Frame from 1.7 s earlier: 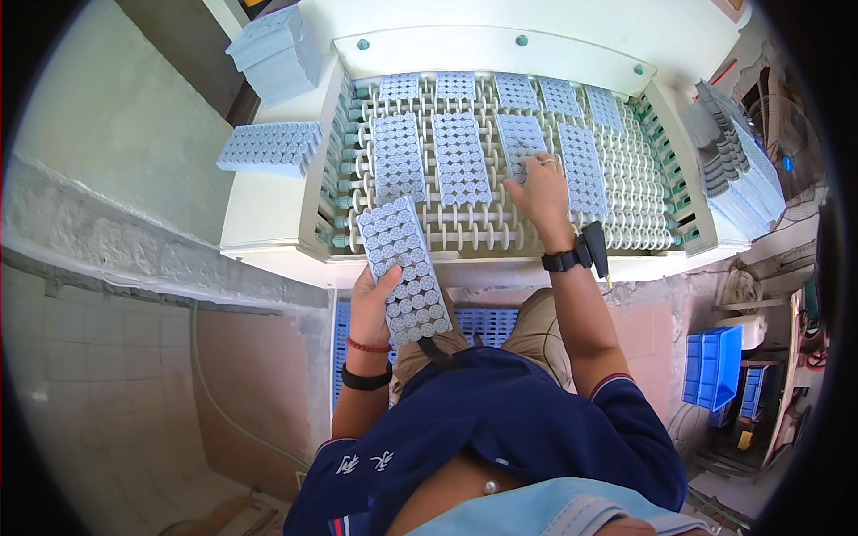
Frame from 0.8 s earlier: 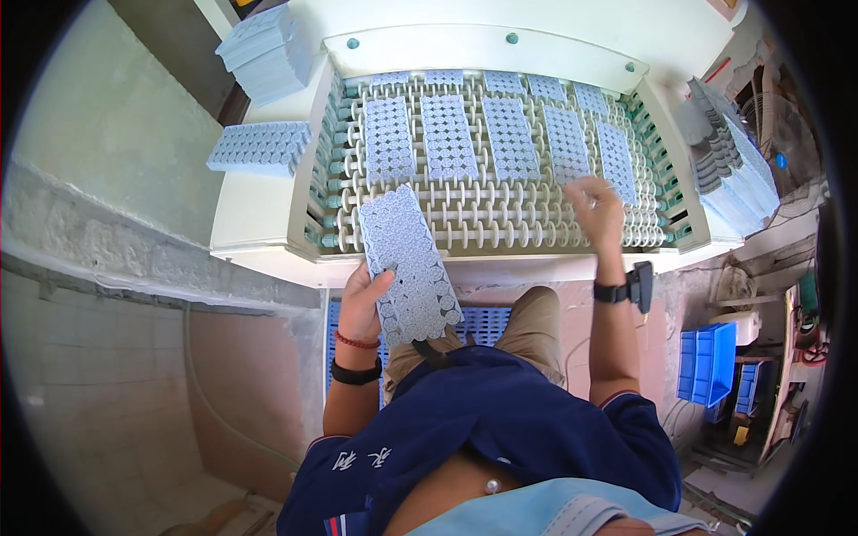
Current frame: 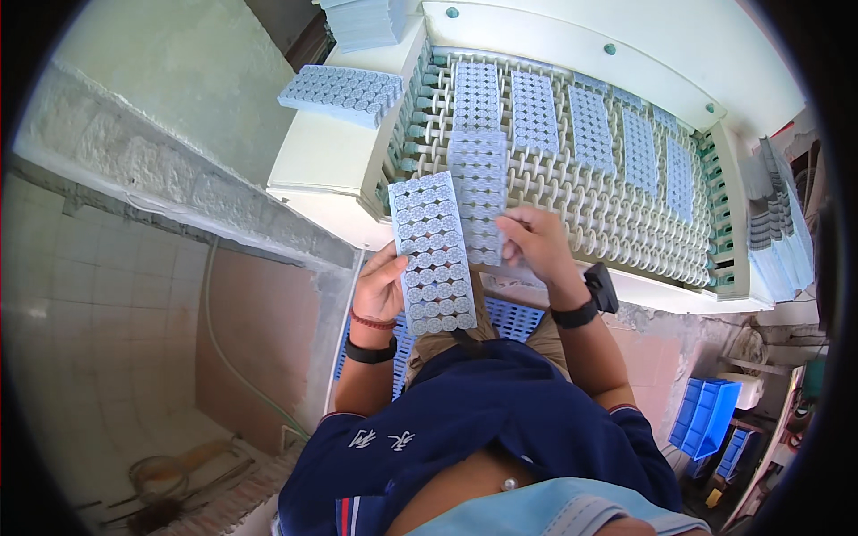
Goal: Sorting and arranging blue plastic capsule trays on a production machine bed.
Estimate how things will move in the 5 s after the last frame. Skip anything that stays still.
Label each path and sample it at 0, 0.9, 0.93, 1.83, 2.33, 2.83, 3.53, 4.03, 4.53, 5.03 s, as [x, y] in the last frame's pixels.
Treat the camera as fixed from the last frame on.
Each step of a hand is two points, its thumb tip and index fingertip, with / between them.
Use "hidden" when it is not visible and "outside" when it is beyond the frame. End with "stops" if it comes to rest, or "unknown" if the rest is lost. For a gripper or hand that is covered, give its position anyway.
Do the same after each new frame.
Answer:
bunch of blue perforated trays: [432, 253] [452, 237] [452, 238] [475, 240] [498, 243] [481, 247] [478, 245] [474, 219] [458, 196] [431, 205]
blue perforated tray: [479, 196] [482, 82] stops
blue perforated tray: hidden [535, 193] [535, 194] [540, 115] stops
blue perforated tray: hidden hidden hidden [586, 194] [589, 179] [594, 161] [590, 153] [598, 138] [594, 108] [594, 108]
blue perforated tray: hidden hidden hidden [622, 200] [645, 163] stops
left hand: [402, 257]/[424, 233] [418, 241]/[429, 224] [415, 241]/[427, 223] [444, 245]/[453, 227] [453, 243]/[463, 227] [442, 248]/[454, 233] [438, 244]/[448, 231] [452, 214]/[443, 188] [485, 254]/[468, 210] [470, 265]/[450, 222]
right hand: [501, 221]/[498, 224] [546, 214]/[553, 215] [552, 210]/[562, 209] [642, 208]/[641, 213] [577, 197]/[597, 181] [592, 179]/[605, 163] [670, 206]/[676, 202] [584, 174]/[595, 160] [544, 154]/[558, 135] [363, 112]/[393, 61]

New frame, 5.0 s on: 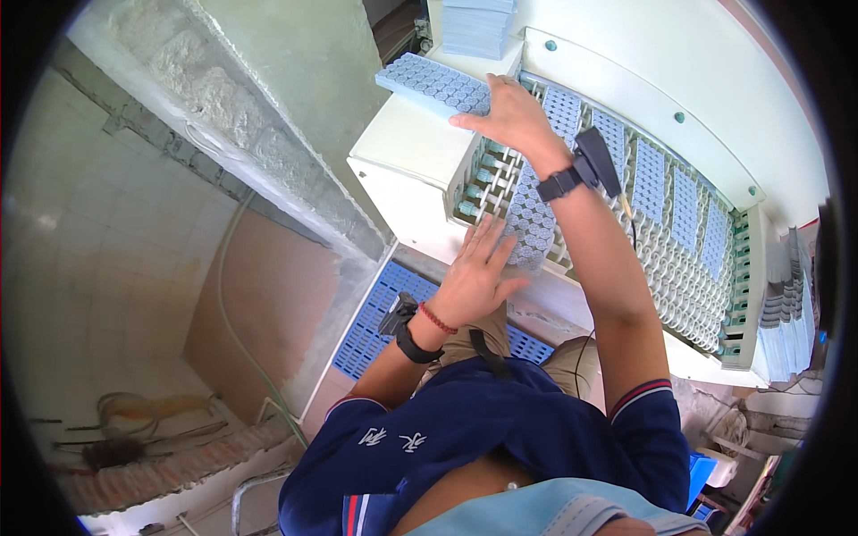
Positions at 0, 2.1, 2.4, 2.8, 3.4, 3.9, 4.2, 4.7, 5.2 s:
bunch of blue perforated trays: [532, 217] [574, 117] stops
bunch of blue perforated trays: [434, 83] [567, 250] [575, 254] [592, 256] [603, 263] [582, 259] [591, 264] [569, 234] [578, 221]
blue perforated tray: hidden [582, 236] [658, 231] [663, 175] stops
blue perforated tray: hidden hidden hidden [686, 250] [689, 192] stops
blue perforated tray: hidden hidden hidden hidden hidden [720, 255] [722, 237] stops
left hand: [522, 283]/[514, 238] [521, 246]/[528, 239] [515, 247]/[526, 240] [528, 256]/[540, 250] [536, 264]/[552, 258] [518, 259]/[531, 249] [523, 263]/[534, 254] [523, 226]/[514, 206] [535, 273]/[545, 239]
right hand: [458, 115]/[494, 75] [587, 253]/[582, 257] [665, 244]/[663, 252] [675, 263]/[676, 263] [577, 280]/[576, 284] [724, 269]/[724, 270] [682, 258]/[680, 256] [592, 278]/[591, 282] [568, 285]/[589, 263]

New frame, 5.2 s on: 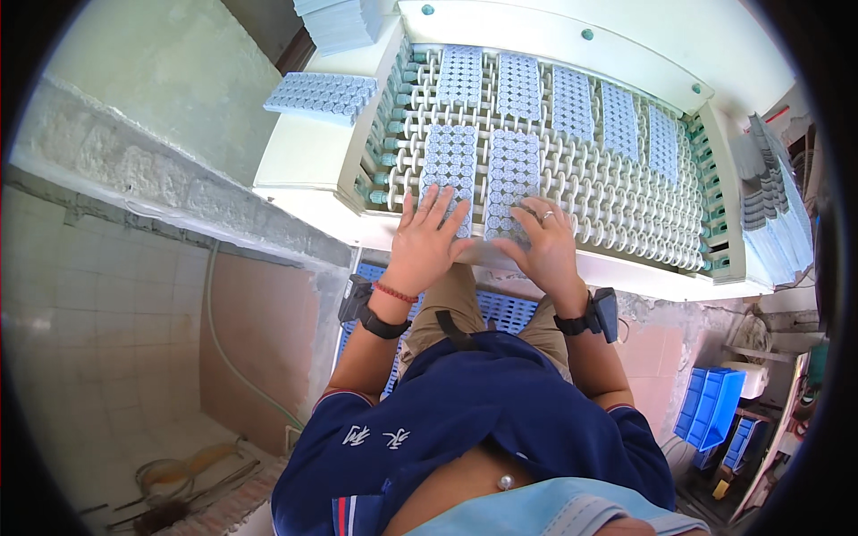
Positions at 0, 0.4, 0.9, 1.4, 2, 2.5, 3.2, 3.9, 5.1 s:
bunch of blue perforated trays: [448, 178] [440, 167] [452, 66] stops
blue perforated tray: [512, 186] [511, 175] [508, 128] stops
bunch of blue perforated trays: hidden hidden hidden [285, 108] [410, 198] [474, 228] [483, 229] [471, 232] [408, 258]
blue perforated tray: hidden hidden hidden hidden hidden [540, 185] [583, 111] stops
blue perforated tray: hidden hidden hidden hidden hidden hidden hidden [613, 155] [653, 120]
left hand: [466, 240]/[465, 203] [460, 230]/[459, 191] [434, 259]/[421, 222] [407, 276]/[394, 247] [431, 206]/[436, 181] [451, 219]/[471, 205] [466, 227]/[478, 214] [443, 226]/[466, 215] [383, 266]/[396, 248]
right hand: [502, 242]/[518, 213] [500, 226]/[516, 198] [396, 154]/[416, 106] [351, 121]/[366, 77] [464, 267]/[498, 205] [564, 197]/[563, 209] [590, 199]/[592, 194] [638, 172]/[632, 175] [479, 182]/[475, 183]

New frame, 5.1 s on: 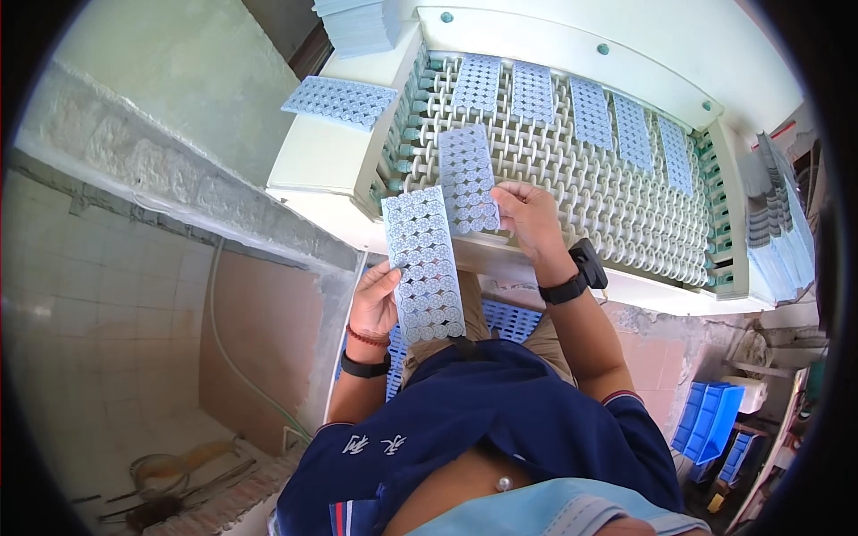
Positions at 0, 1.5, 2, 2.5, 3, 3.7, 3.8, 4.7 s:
bunch of blue perforated trays: [424, 265] [642, 203] [632, 171] stops
blue perforated tray: [468, 178] [470, 84] stops
bunch of blue perforated trays: [339, 102] [339, 102] [339, 102] [329, 100] [379, 115] [479, 211] [484, 214] [478, 230]
left hand: [395, 272]/[409, 254] [409, 246]/[421, 241] [404, 252]/[416, 248] [379, 278]/[392, 275] [399, 263]/[412, 256] [466, 214]/[488, 201] [461, 213]/[485, 202] [462, 239]/[472, 224]
right hand: [494, 192]/[490, 192] [663, 204]/[665, 213] [567, 162]/[577, 154] [354, 126]/[379, 93] [412, 153]/[445, 125] [497, 255]/[533, 224] [517, 242]/[537, 225] [551, 222]/[554, 217]

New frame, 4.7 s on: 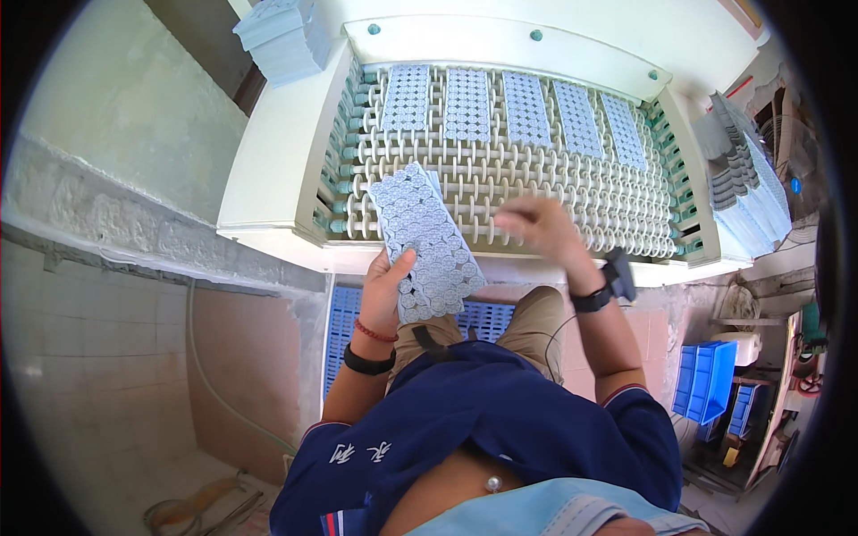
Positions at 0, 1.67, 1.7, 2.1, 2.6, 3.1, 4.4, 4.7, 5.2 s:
bunch of blue perforated trays: [424, 241] [403, 252] [402, 252] [402, 265] [430, 253] [409, 267] [431, 242] [450, 232] [529, 213]
blue perforated tray: hidden [450, 219] [466, 208] [515, 103] stops
blue perforated tray: hidden hidden hidden [581, 169] [572, 114] stops
blue perforated tray: hidden hidden hidden hidden [449, 235] [632, 173] [603, 144] stops
blue perforated tray: hidden hidden hidden hidden hidden hidden hidden [403, 229] [396, 202]
left hand: [410, 252]/[419, 235] [401, 257]/[414, 242] [400, 258]/[413, 242] [387, 270]/[405, 252] [426, 257]/[441, 243] [390, 272]/[415, 256] [409, 253]/[416, 240] [391, 239]/[391, 222] [431, 263]/[418, 226]
right hand: [499, 221]/[502, 215] [478, 228]/[480, 235] [490, 218]/[491, 226] [606, 174]/[609, 178] [504, 250]/[501, 252] [647, 189]/[656, 188] [470, 260]/[469, 264] [482, 247]/[479, 253] [559, 228]/[562, 234]

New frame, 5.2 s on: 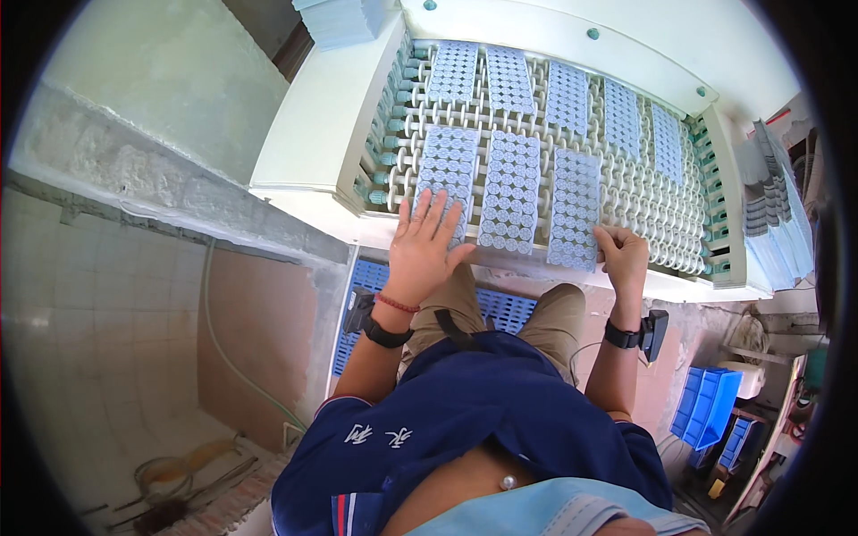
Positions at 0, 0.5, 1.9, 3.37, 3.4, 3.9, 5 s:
bunch of blue perforated trays: [574, 209] [578, 197] [586, 141] stops
blue perforated tray: [444, 180] [441, 163] [461, 97] stops
thick stack of blue trays: hidden hidden [800, 238] [604, 184] [581, 180] [328, 151] [332, 151]
left hand: [469, 247]/[461, 207] [461, 216]/[455, 180] [468, 194]/[454, 162] [440, 211]/[436, 189] [435, 215]/[432, 194] [299, 260]/[282, 237] [431, 224]/[472, 208]
right hand: [598, 229]/[599, 235] [586, 230]/[592, 226] [793, 245]/[807, 276] [642, 253]/[622, 227] [619, 249]/[597, 224] [350, 174]/[349, 190] [524, 247]/[513, 262]

